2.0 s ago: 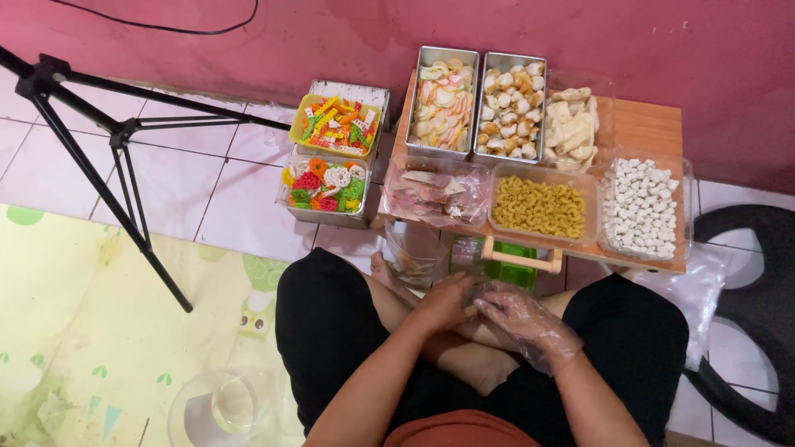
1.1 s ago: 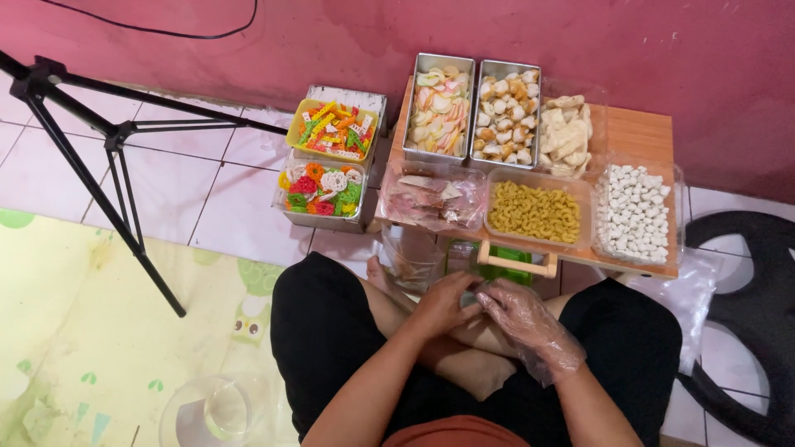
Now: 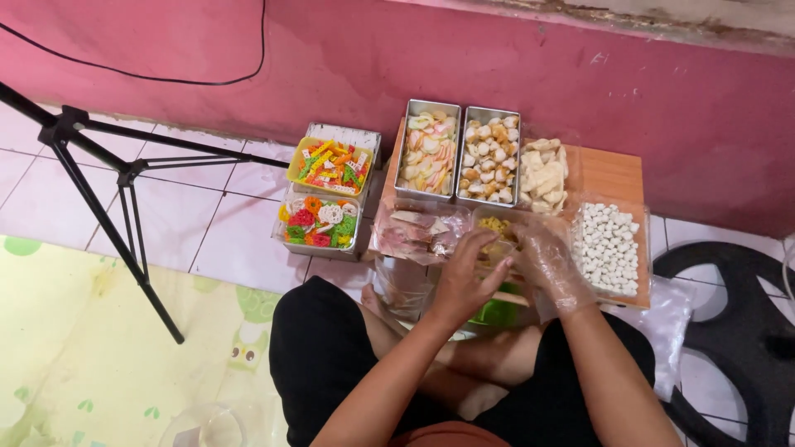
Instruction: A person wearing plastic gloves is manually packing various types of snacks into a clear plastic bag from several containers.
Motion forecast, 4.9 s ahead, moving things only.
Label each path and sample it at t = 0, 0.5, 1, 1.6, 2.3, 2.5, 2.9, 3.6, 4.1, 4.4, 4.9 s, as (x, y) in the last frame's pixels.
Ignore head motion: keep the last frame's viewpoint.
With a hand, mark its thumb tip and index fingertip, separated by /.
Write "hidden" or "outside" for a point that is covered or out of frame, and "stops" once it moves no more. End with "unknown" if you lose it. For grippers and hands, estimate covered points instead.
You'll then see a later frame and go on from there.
right hand: (502, 252)/(507, 235) (519, 236)/(523, 223) (515, 254)/(514, 237) (513, 248)/(510, 238) (519, 250)/(518, 240) (514, 260)/(515, 247) (513, 253)/(512, 244) (517, 241)/(514, 232) (507, 257)/(508, 249) (508, 261)/(508, 248) (514, 235)/(516, 231)

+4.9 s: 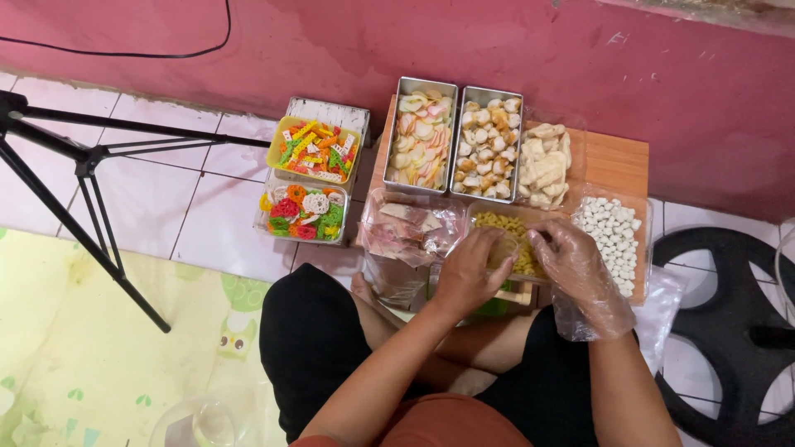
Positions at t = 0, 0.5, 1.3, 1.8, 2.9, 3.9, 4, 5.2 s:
right hand: (527, 237)/(529, 232) (527, 237)/(523, 232) (513, 257)/(519, 249) (526, 249)/(526, 237) (511, 255)/(515, 245) (518, 263)/(516, 248) (513, 260)/(511, 249) (517, 261)/(514, 242)

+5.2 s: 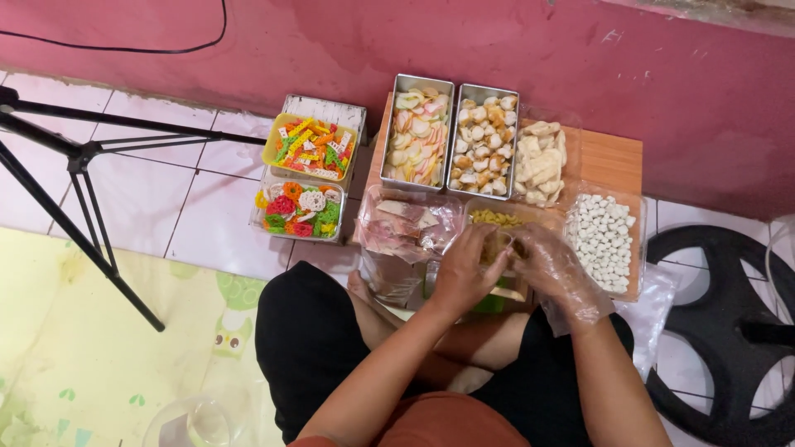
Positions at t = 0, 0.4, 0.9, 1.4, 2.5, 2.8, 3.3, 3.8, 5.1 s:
small clear plastic bag: (497, 246) (497, 247) (498, 247) (498, 247) (499, 248) (500, 247) (500, 248) (500, 248) (510, 264)
left hand: (505, 252)/(495, 230) (506, 252)/(498, 230) (506, 253)/(499, 229) (506, 253)/(498, 229) (507, 254)/(498, 230) (508, 253)/(498, 230) (506, 254)/(499, 231) (507, 253)/(500, 231) (502, 255)/(504, 248)
right hand: (512, 257)/(509, 238) (512, 247)/(511, 239) (515, 241)/(512, 233) (517, 259)/(517, 244) (519, 247)/(518, 231) (504, 257)/(505, 241) (510, 255)/(509, 241) (524, 238)/(527, 231) (524, 262)/(525, 243)

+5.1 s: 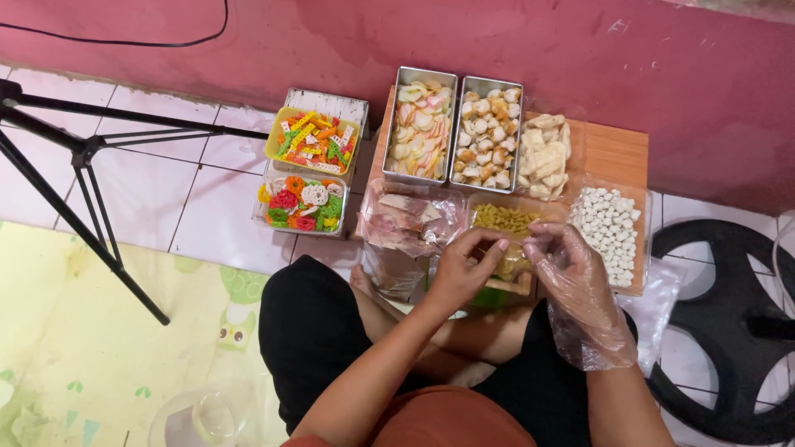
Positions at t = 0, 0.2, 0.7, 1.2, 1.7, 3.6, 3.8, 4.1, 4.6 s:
small clear plastic bag: (512, 257) (509, 272) (469, 333) (421, 282) (396, 279) hidden hidden hidden hidden
left hand: (504, 248)/(505, 242) (498, 261)/(497, 254) (460, 319)/(459, 315) (396, 280)/(392, 269) (389, 279)/(389, 279) (429, 313)/(423, 307) stops
right hand: (526, 255)/(527, 236) (518, 270)/(521, 251) (481, 326)/(475, 314) (438, 286)/(439, 279) (403, 272)/(405, 264) (467, 266)/(469, 259) (492, 258)/(481, 245) (485, 266)/(480, 256) (459, 292)/(464, 301)

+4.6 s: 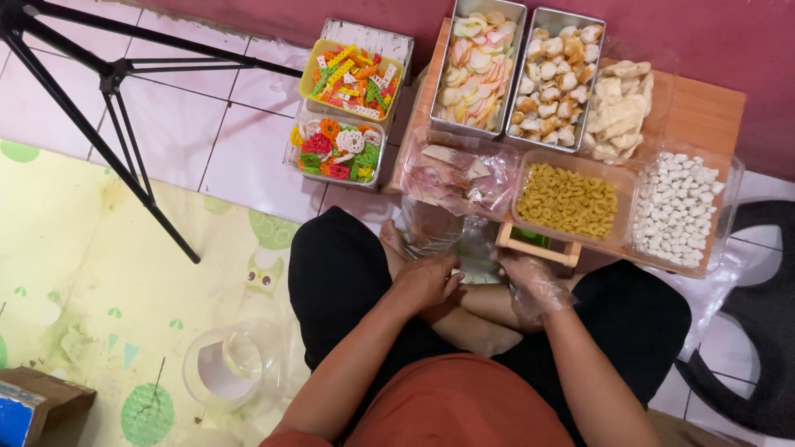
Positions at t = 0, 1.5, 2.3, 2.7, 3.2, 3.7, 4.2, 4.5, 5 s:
left hand: (458, 279)/(452, 271) (501, 262)/(493, 253) (505, 260)/(504, 249) (506, 261)/(502, 252) (509, 263)/(507, 254) (510, 264)/(507, 260) (507, 265)/(499, 267) (513, 269)/(508, 263) (527, 280)/(536, 242)
right hand: (490, 258)/(493, 267) (529, 267)/(530, 267) (512, 272)/(518, 256) (508, 272)/(514, 256) (510, 265)/(510, 257) (516, 265)/(515, 252) (523, 269)/(514, 264) (519, 280)/(516, 272) (523, 274)/(523, 270)

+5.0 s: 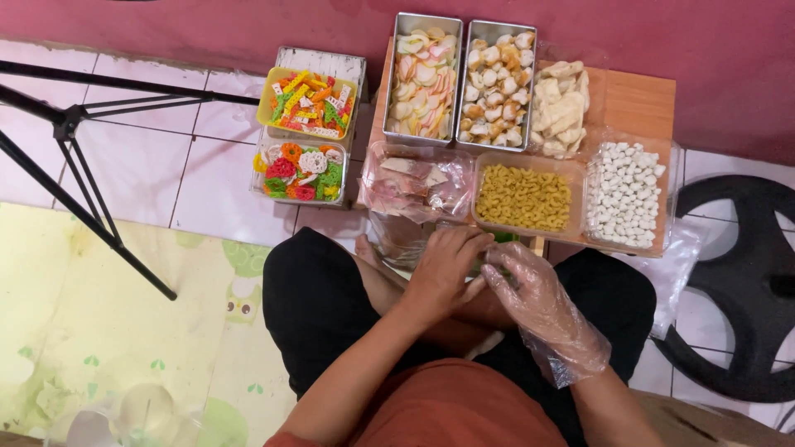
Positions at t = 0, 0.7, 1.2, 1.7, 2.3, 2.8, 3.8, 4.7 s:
small clear plastic bag: (481, 266) (486, 257) (513, 240) (549, 216) (552, 207) stops
left hand: (490, 272)/(493, 235) (494, 267)/(497, 237) (531, 247)/(525, 217) (569, 227)/(567, 193) (565, 220)/(562, 187) stops
right hand: (484, 266)/(484, 263) (496, 260)/(491, 255) (609, 197)/(621, 190) (603, 184)/(618, 179) (592, 203)/(600, 193) (612, 192)/(616, 184) (611, 191)/(616, 182) (603, 208)/(613, 191)

